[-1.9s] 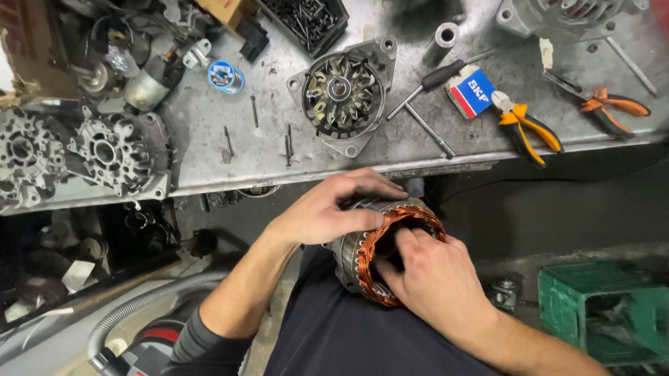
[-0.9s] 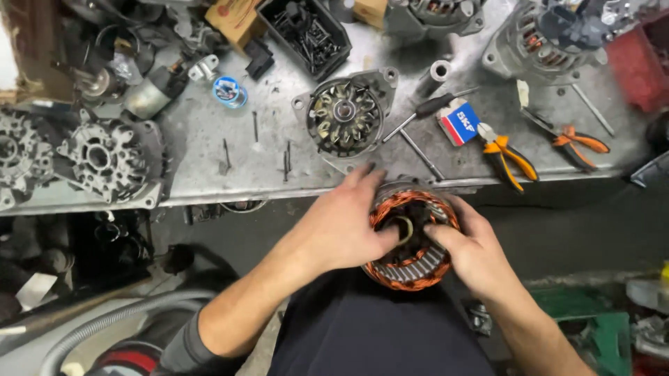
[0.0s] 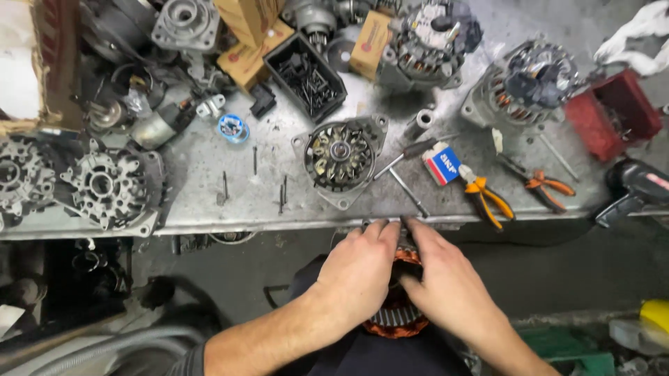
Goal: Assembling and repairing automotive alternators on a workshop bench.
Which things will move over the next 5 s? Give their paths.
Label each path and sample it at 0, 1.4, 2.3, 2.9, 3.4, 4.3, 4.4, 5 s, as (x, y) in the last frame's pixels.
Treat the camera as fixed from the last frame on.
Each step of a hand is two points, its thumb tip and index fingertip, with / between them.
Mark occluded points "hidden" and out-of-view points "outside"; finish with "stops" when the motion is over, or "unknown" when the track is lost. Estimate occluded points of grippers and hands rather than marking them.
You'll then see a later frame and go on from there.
alternator rear housing with copper-wound stator: (393, 282) (389, 293) (389, 288) (386, 289) (388, 297) (428, 288) (437, 292) (434, 301)
left hand: (378, 272)/(389, 223) (372, 285)/(377, 251) (376, 269)/(379, 244) (364, 296)/(377, 246) (371, 288)/(378, 248) (416, 350)/(413, 353) (410, 350)/(411, 355) (407, 325)/(406, 313)
right hand: (407, 277)/(414, 217) (396, 290)/(399, 247) (395, 272)/(398, 247) (391, 299)/(380, 236) (397, 304)/(395, 260) (417, 330)/(488, 270) (420, 329)/(494, 274) (432, 322)/(485, 268)

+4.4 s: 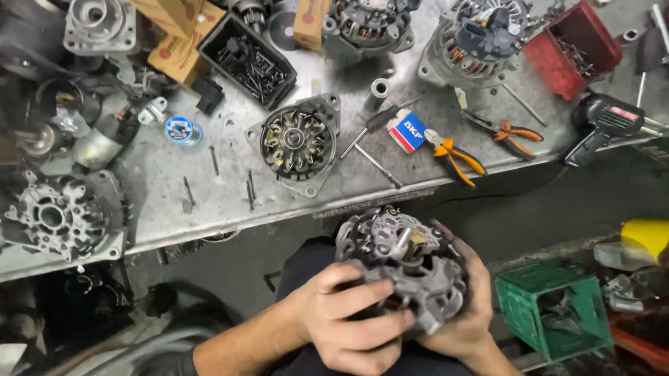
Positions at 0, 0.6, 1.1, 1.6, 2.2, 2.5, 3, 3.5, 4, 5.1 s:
alternator rear housing with copper-wound stator: (403, 269) (400, 281) (380, 266) (381, 279) (390, 302) (398, 312) (408, 322) (403, 322) (403, 317) (394, 312)
left hand: (383, 333)/(384, 339) (378, 309)/(373, 299) (370, 216)/(370, 208) (356, 236)/(386, 227) (362, 308)/(392, 244) (371, 321)/(393, 253) (378, 336)/(412, 260) (359, 331)/(416, 255) (365, 334)/(422, 264) (361, 319)/(413, 262)
right hand: (395, 308)/(457, 241) (402, 300)/(444, 239) (405, 260)/(402, 219) (398, 277)/(401, 228) (411, 340)/(399, 303) (418, 348)/(402, 307) (410, 343)/(395, 302) (416, 343)/(404, 308) (400, 326)/(389, 285) (410, 343)/(408, 302)

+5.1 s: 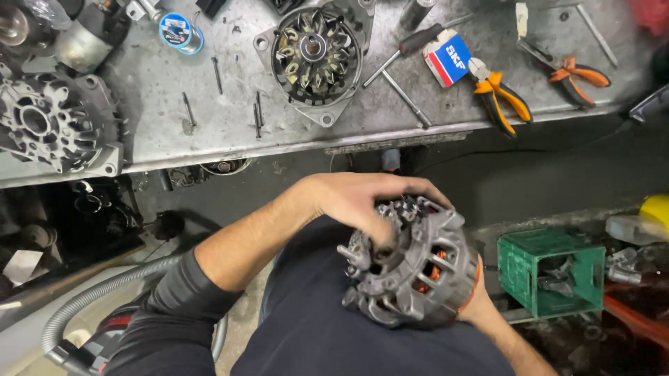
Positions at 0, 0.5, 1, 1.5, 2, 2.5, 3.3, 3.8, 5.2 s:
alternator rear housing with copper-wound stator: (410, 261) (363, 221) (378, 213) (380, 205) (387, 204) stops
left hand: (379, 265)/(445, 212) (341, 190)/(407, 185) (366, 153)/(390, 154) (392, 174)/(400, 154) (406, 170)/(409, 154) (399, 166)/(404, 150) (399, 166)/(404, 150) (401, 168)/(407, 150) (395, 169)/(402, 151)
right hand: (418, 292)/(423, 252) (396, 230)/(421, 212) (422, 209)/(423, 181) (403, 223)/(423, 199) (376, 225)/(397, 205) (375, 215)/(393, 193) (371, 211)/(392, 201) (373, 212)/(398, 204) (378, 216)/(397, 210)

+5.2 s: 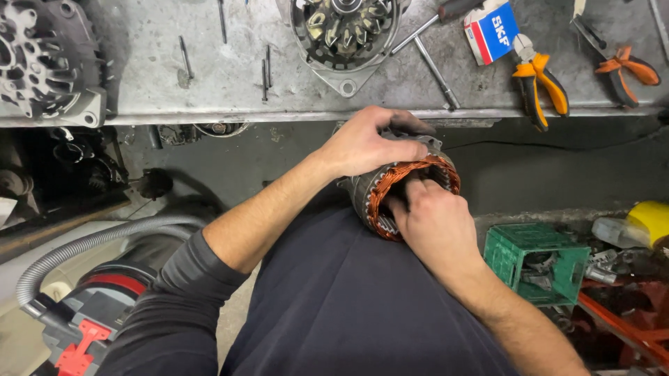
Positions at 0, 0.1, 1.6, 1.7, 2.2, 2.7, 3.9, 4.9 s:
alternator rear housing with copper-wound stator: (402, 186) (400, 184) (419, 187) (423, 187) (415, 186) (409, 193) (404, 197) (404, 197)
left hand: (421, 154)/(428, 135) (418, 157)/(427, 137) (417, 191)/(406, 138) (403, 190)/(402, 143) (395, 164)/(396, 149) (390, 196)/(395, 153) (386, 224)/(388, 164) (388, 211)/(390, 171)
right hand: (392, 202)/(412, 198) (390, 201)/(410, 199) (445, 184)/(450, 138) (443, 187)/(455, 142) (414, 183)/(433, 138) (415, 200)/(425, 152) (405, 217)/(419, 183) (406, 207)/(417, 170)

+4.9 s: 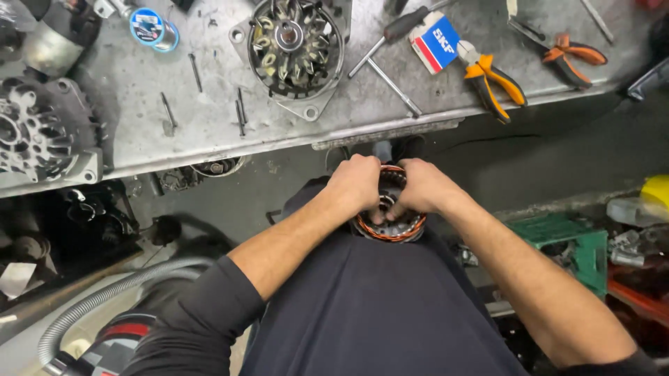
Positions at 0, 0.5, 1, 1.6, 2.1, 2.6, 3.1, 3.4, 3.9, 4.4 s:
alternator rear housing with copper-wound stator: (389, 203) (390, 206) (392, 205) (391, 216) (381, 200) (373, 165) (403, 196) (404, 202) (389, 206) (375, 210)
left hand: (374, 218)/(370, 180) (378, 213)/(369, 174) (377, 196)/(373, 169) (382, 201)/(383, 151) (370, 208)/(355, 151) (347, 118)/(354, 96) (381, 174)/(382, 143) (389, 173)/(386, 158) (378, 179)/(381, 165) (362, 189)/(356, 171)
right hand: (393, 212)/(399, 175) (396, 219)/(406, 181) (395, 199)/(406, 177) (414, 184)/(410, 160) (395, 180)/(399, 157) (390, 155)/(416, 92) (416, 175)/(400, 133) (416, 182)/(424, 139) (396, 187)/(401, 149) (381, 195)/(385, 170)

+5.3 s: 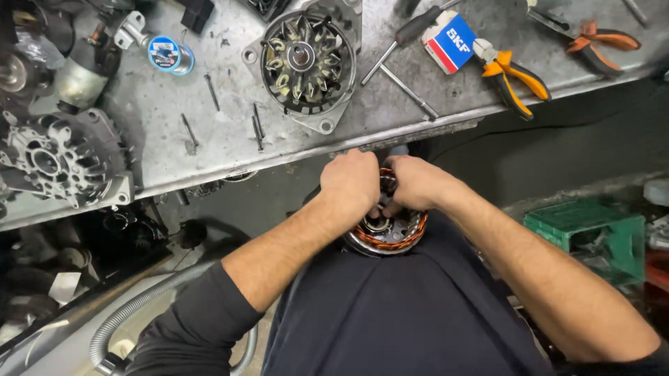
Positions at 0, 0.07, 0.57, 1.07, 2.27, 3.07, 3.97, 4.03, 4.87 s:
alternator rear housing with copper-wound stator: (386, 213) (386, 214) (383, 218) (378, 213) (372, 217) (372, 217) (405, 197) (405, 198) (400, 208)
left hand: (369, 200)/(365, 179) (367, 200)/(364, 184) (367, 232)/(362, 181) (367, 237)/(354, 171) (356, 198)/(352, 177) (360, 224)/(353, 175) (390, 184)/(387, 157) (390, 181)/(387, 158) (381, 188)/(377, 173)
right hand: (389, 217)/(387, 175) (389, 218)/(386, 177) (390, 231)/(384, 175) (388, 228)/(374, 171) (379, 192)/(374, 180) (380, 215)/(376, 183) (420, 187)/(415, 144) (417, 184)/(414, 141) (400, 209)/(412, 175)

